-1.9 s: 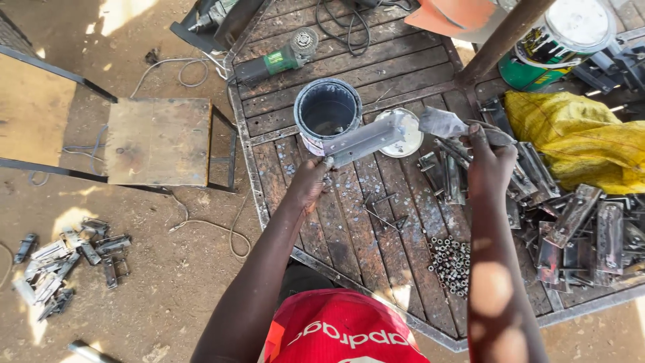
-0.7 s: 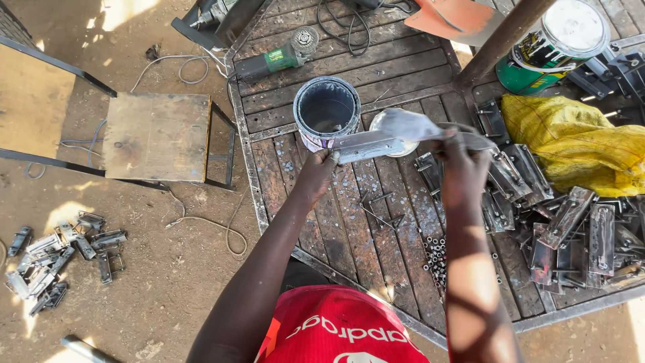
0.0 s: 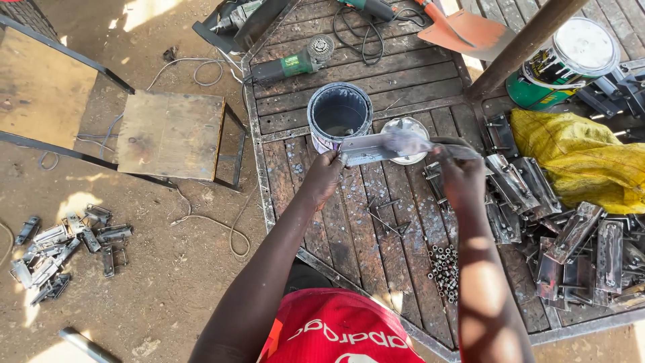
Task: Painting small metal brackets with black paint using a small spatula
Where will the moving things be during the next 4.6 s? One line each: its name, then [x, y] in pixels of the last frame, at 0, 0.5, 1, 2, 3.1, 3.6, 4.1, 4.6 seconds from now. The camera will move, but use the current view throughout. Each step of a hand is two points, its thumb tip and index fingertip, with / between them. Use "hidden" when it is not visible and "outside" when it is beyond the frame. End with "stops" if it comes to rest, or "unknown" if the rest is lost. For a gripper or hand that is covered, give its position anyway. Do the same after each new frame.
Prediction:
grey metal angle bracket with holes: [371, 149] [371, 155] [377, 158] [380, 166] [383, 166] [383, 172] stops
paint-covered flat brush: [423, 146] [405, 150] [473, 169] [457, 187] [462, 194] [447, 203] [445, 206] [443, 208]
left hand: [347, 157]/[351, 162] [341, 160]/[346, 166] [347, 165]/[351, 164] [353, 171]/[356, 176] [359, 169]/[362, 174] [359, 178]/[362, 184] stops
right hand: [433, 150]/[432, 145] [418, 140]/[416, 151] [490, 158]/[485, 164] [472, 178]/[464, 188] [474, 185]/[468, 194] [446, 197]/[447, 201] stops

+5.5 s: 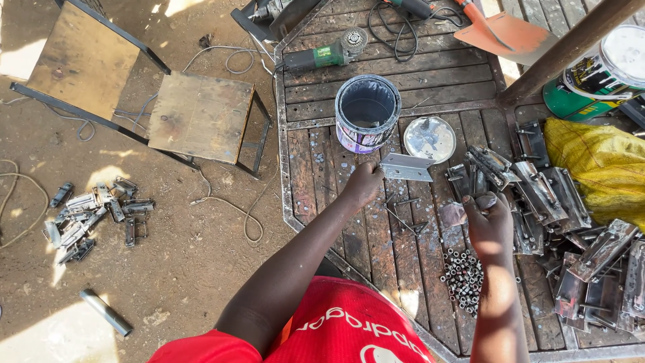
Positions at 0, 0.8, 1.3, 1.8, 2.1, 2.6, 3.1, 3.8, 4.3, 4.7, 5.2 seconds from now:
grey metal angle bracket with holes: [406, 167] [413, 171] [407, 161] [389, 162] [377, 156] [367, 158] [369, 169] [354, 169] [377, 174] [371, 159] [377, 159]
paint-covered flat brush: [468, 209] [444, 207] [414, 189] [394, 187] [389, 183] [391, 184] [386, 159] [403, 158] [394, 151] [427, 189] [403, 164]
left hand: [380, 172]/[384, 178] [390, 176]/[393, 184] [388, 167]/[389, 177] [375, 166]/[376, 175] [367, 160]/[371, 169] [368, 155]/[367, 156] [375, 151]/[378, 155] [355, 145]/[358, 148] [361, 147]/[365, 148] [353, 136]/[355, 137] [359, 139]/[361, 141]
right hand: [469, 199]/[472, 207] [423, 202]/[423, 186] [389, 188]/[395, 174] [372, 174]/[376, 174] [368, 168]/[373, 168] [370, 170]/[376, 165] [377, 158]/[383, 156] [402, 146]/[405, 151] [415, 142]/[402, 157] [440, 182]/[430, 194] [416, 159]/[408, 167]

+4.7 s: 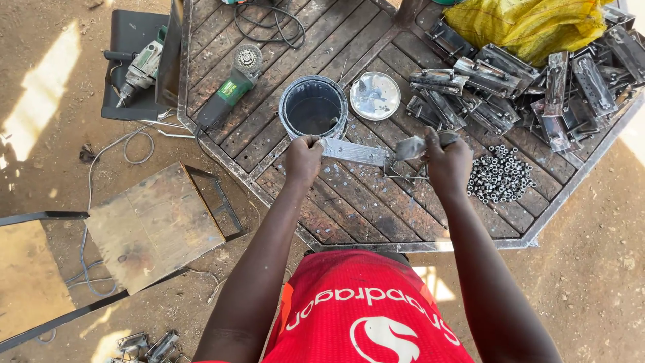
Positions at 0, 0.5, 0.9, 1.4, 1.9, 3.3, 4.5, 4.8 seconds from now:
grey metal angle bracket with holes: [353, 152] [358, 148] [359, 142] [355, 117] [351, 116] [289, 114] [361, 138] [366, 138]
paint-covered flat brush: [423, 144] [395, 141] [414, 133] [451, 126] [450, 118] [335, 86] [335, 93] [335, 93]
square metal U-bolt: [405, 176] [405, 176] [405, 176] [405, 176] [405, 176] [405, 176] [405, 176] [387, 193]
left hand: [323, 145]/[324, 144] [331, 144]/[333, 144] [328, 145]/[329, 144] [323, 132]/[323, 133] [319, 133]/[318, 136] [278, 151]/[276, 151] [337, 164]/[338, 158] [344, 164]/[346, 158]
right hand: [430, 131]/[428, 145] [403, 130]/[399, 140] [416, 139]/[416, 133] [462, 129]/[456, 124] [465, 121]/[458, 115] [349, 102]/[350, 96] [405, 182]/[408, 179] [400, 184]/[405, 181]

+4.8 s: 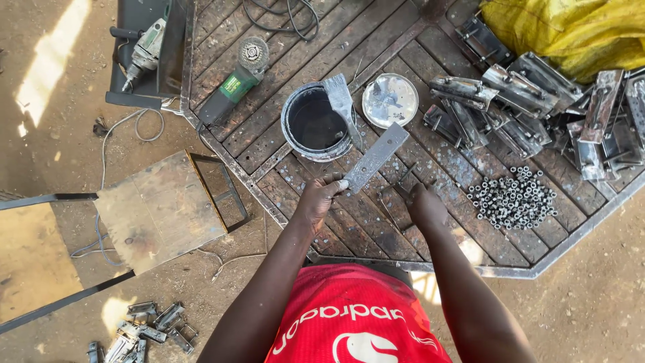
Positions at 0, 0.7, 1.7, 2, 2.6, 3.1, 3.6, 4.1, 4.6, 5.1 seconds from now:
grey metal angle bracket with holes: [375, 158] [381, 152] [398, 161] [396, 161] [399, 163] [402, 165] [392, 211] [348, 227] [359, 193] [392, 185]
square metal U-bolt: [409, 182] [455, 172] [417, 168] [415, 167] [415, 169] [410, 170] [388, 208] [352, 212] [368, 194] [362, 205]
left hand: [348, 184]/[351, 177] [354, 180]/[356, 173] [369, 186]/[373, 179] [367, 187]/[372, 179] [368, 188]/[371, 180] [368, 188]/[374, 180] [358, 203]/[363, 199] [343, 196]/[351, 200] [360, 166]/[364, 174] [391, 202]/[384, 213]
right hand: [409, 200]/[414, 197] [451, 179]/[455, 176] [419, 173]/[422, 171] [411, 174]/[415, 172] [414, 174]/[418, 171] [409, 175]/[414, 177] [391, 177]/[383, 173] [359, 216]/[355, 202] [369, 200]/[373, 196] [395, 196]/[398, 198]

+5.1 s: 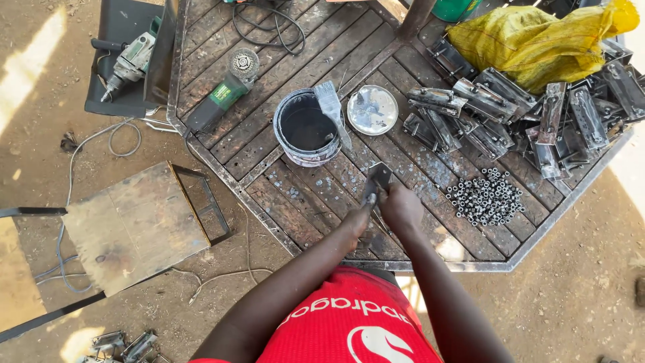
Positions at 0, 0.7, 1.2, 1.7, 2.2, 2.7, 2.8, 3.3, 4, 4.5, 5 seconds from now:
grey metal angle bracket with holes: [375, 187] [340, 195] [320, 210] [323, 203] [319, 193] [318, 200] [316, 199] [332, 199] [324, 177] [341, 153] [356, 156]
paint-covered flat brush: [333, 113] [333, 113] [333, 109] [337, 99] [315, 106] [301, 121] [301, 123] [333, 106] [387, 131] [407, 165] [423, 173]
square metal U-bolt: [349, 203] [342, 218] [313, 220] [311, 217] [304, 204] [315, 205] [317, 205] [327, 207] [320, 186] [342, 169] [355, 173]
left hand: [375, 203]/[369, 215] [349, 198]/[340, 204] [321, 204]/[306, 218] [325, 187]/[309, 200] [319, 174]/[307, 190] [318, 189]/[309, 204] [317, 189]/[308, 205] [329, 204]/[317, 206] [340, 199]/[301, 186] [359, 175]/[318, 161] [371, 179]/[331, 163]
right hand: [379, 196]/[381, 198] [345, 214]/[348, 211] [357, 145]/[334, 119] [348, 113]/[331, 95] [319, 105]/[315, 100] [298, 124]/[309, 124] [301, 123]/[308, 124] [335, 96]/[335, 92] [409, 118]/[414, 118] [435, 155]/[441, 159] [450, 162]/[453, 166]

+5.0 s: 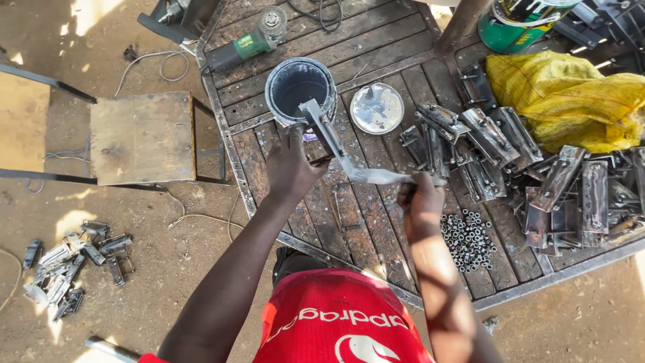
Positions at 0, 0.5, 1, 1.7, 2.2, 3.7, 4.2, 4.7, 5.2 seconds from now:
grey metal angle bracket with holes: [324, 131] [332, 164] [337, 185] [325, 180] [309, 202] [332, 181] [325, 170] [336, 170] [317, 158]
paint-covered flat brush: [388, 176] [401, 174] [383, 192] [410, 194] [377, 222] [366, 164] [382, 190] [370, 156] [401, 184]
square metal U-bolt: [316, 146] hidden hidden hidden [293, 208] [325, 197] [318, 190] [326, 187] [314, 178]
left hand: [331, 159]/[296, 127] [333, 170]/[302, 144] [325, 168]/[312, 156] [338, 176]/[305, 175] [290, 180]/[300, 212] [323, 182]/[333, 202] [308, 167]/[326, 189] [316, 166]/[336, 188] [291, 156]/[325, 178]
right hand: [414, 174]/[417, 179] [417, 173]/[420, 174] [394, 198]/[391, 189] [419, 188]/[419, 188] [346, 215]/[351, 213] [380, 146]/[371, 158] [401, 178]/[394, 188] [397, 144]/[384, 155] [425, 177]/[416, 182]

